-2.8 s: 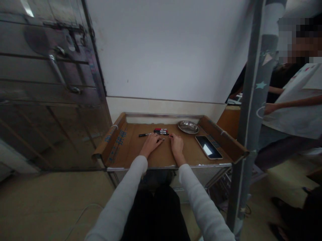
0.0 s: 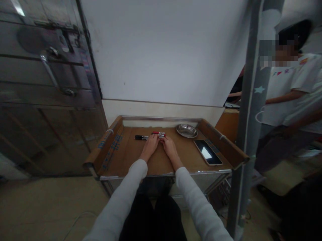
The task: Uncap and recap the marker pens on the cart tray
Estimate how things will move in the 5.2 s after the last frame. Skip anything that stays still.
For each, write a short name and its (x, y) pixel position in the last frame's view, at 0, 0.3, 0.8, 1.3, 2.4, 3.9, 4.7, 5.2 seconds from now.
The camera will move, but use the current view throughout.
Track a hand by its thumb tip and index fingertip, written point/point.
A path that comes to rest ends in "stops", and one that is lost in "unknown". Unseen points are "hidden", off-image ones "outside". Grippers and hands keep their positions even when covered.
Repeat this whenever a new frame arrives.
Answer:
black marker pen: (158, 139) (159, 141) (156, 140) (142, 141) stops
black marker pen: (159, 135) (159, 135) (159, 135) (159, 135) (159, 135) (160, 136) (161, 140) (152, 141)
left hand: (158, 139)/(160, 138) (161, 142)/(161, 139) (159, 141)/(160, 139) (143, 142)/(144, 140) (154, 138)/(154, 136) (158, 138)/(162, 135) (164, 141)/(164, 139) (155, 142)/(155, 141)
right hand: (163, 141)/(160, 140) (171, 141)/(170, 141) (163, 144)/(163, 132) (166, 142)/(165, 136) (166, 140)/(167, 140) (164, 141)/(163, 140) (170, 140)/(168, 140) (163, 146)/(162, 132)

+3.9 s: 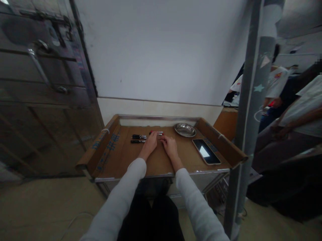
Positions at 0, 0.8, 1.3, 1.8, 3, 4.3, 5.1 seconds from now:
black marker pen: (157, 136) (158, 139) (150, 140) (137, 139) stops
red marker pen: (157, 133) (157, 133) (157, 133) (157, 133) (157, 132) (158, 132) (159, 141)
left hand: (156, 137)/(160, 134) (161, 141)/(161, 139) (153, 141)/(153, 140) (140, 142)/(142, 140) (155, 136)/(157, 134) (158, 136)/(162, 133) (159, 142)/(160, 141)
right hand: (162, 140)/(160, 139) (168, 140)/(166, 140) (160, 145)/(160, 131) (165, 140)/(163, 136) (166, 137)/(166, 137) (165, 140)/(163, 140) (164, 143)/(162, 139)

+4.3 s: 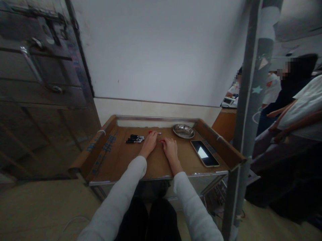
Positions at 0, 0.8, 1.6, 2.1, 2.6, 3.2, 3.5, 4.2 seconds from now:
red marker pen: (155, 133) (157, 142) (132, 144) (133, 146) (133, 146) (145, 145) (155, 141) (157, 137)
left hand: (156, 138)/(160, 134) (157, 144)/(158, 143) (140, 146)/(142, 143) (149, 150)/(152, 150) (149, 150)/(152, 151) (147, 148)/(147, 146) (155, 141)/(155, 138) (154, 137)/(154, 136)
right hand: (163, 142)/(161, 142) (162, 145)/(160, 140) (162, 149)/(160, 144) (163, 149)/(160, 146) (163, 149)/(160, 146) (163, 143)/(163, 142) (158, 138)/(157, 139) (163, 136)/(161, 135)

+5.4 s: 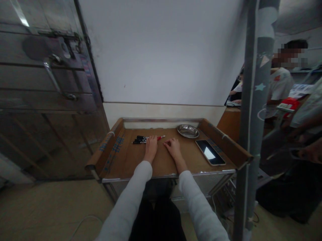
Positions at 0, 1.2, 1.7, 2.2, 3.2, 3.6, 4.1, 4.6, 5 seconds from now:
black marker pen: (140, 143) (140, 143) (139, 142) (157, 143) (158, 140) (157, 140) (159, 144) stops
left hand: (156, 140)/(158, 138) (157, 139)/(158, 139) (142, 143)/(143, 142) (158, 147)/(158, 145) (155, 141)/(155, 138) (153, 140)/(154, 139) (157, 146)/(158, 145) (156, 142)/(159, 140) (158, 143)/(159, 144)
right hand: (165, 142)/(166, 143) (167, 139)/(165, 140) (171, 139)/(168, 140) (159, 143)/(156, 145) (166, 140)/(165, 139) (164, 142)/(165, 139) (161, 144)/(161, 143) (164, 145)/(163, 145) (165, 143)/(162, 143)

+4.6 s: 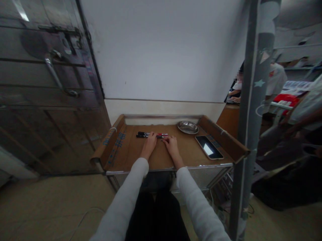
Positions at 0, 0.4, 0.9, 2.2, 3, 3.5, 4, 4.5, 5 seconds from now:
black marker pen: (142, 137) (142, 137) (142, 137) (166, 135) (158, 136) (160, 139) (160, 138) stops
left hand: (156, 138)/(159, 136) (158, 138)/(159, 139) (155, 135)/(156, 136) (154, 138)/(155, 131) (153, 136)/(153, 136) (157, 143)/(158, 142) (156, 138)/(157, 136) (158, 140)/(160, 140) (157, 138)/(158, 138)
right hand: (164, 140)/(163, 141) (165, 138)/(162, 139) (166, 136)/(164, 137) (169, 134)/(167, 134) (166, 136)/(165, 135) (166, 137)/(166, 136) (162, 141)/(161, 139) (165, 140)/(161, 140) (167, 137)/(164, 137)

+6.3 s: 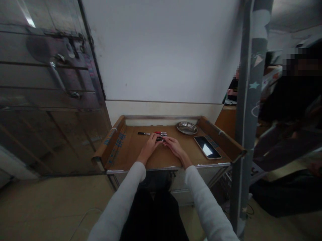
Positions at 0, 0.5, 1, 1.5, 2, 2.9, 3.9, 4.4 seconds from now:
black marker pen: (144, 133) (144, 133) (144, 133) (144, 133) (144, 133) (143, 134) (160, 138) (163, 137)
left hand: (161, 141)/(162, 137) (161, 140)/(161, 136) (156, 136)/(156, 134) (158, 142)/(159, 142) (157, 141)/(159, 140) (150, 137)/(152, 135) (163, 143)/(164, 138) (161, 140)/(162, 135)

